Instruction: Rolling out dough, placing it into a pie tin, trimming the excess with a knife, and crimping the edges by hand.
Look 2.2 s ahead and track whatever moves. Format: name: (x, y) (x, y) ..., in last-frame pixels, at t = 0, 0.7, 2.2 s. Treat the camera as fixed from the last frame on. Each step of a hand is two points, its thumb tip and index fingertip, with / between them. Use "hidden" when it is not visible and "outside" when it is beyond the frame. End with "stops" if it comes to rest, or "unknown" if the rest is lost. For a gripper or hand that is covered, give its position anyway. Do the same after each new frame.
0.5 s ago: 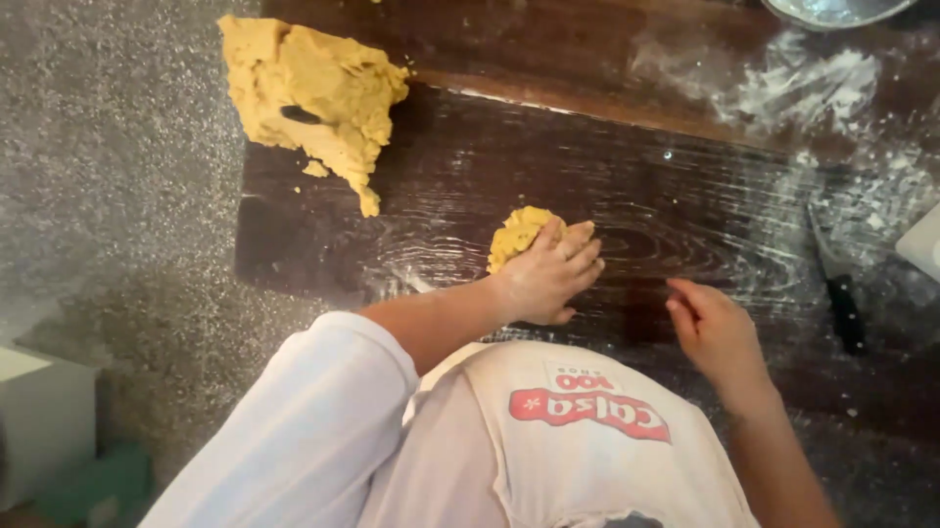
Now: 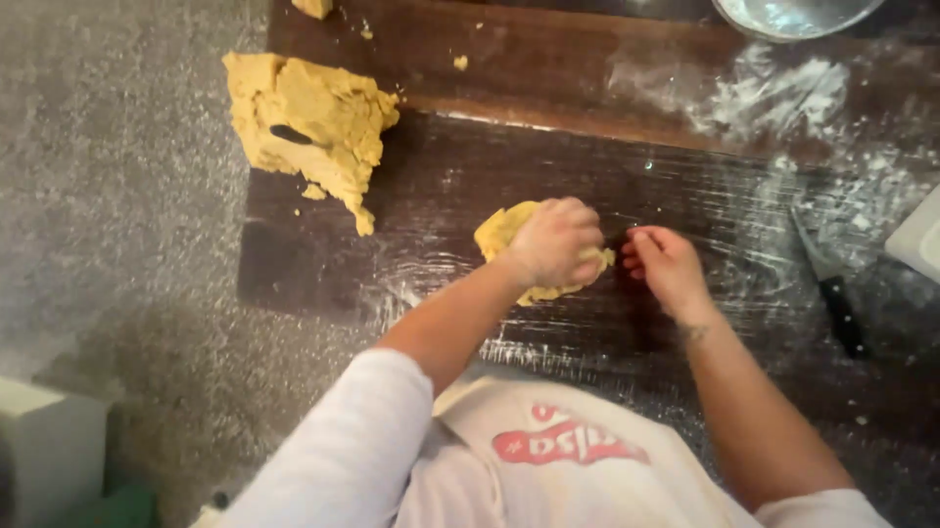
small piece of yellow dough: (540, 254) hidden (513, 261)
left hand: (595, 266)/(588, 247) (478, 283)/(504, 228) (528, 298)/(545, 245)
right hand: (637, 234)/(628, 232) (494, 245)/(495, 243) (510, 259)/(523, 229)

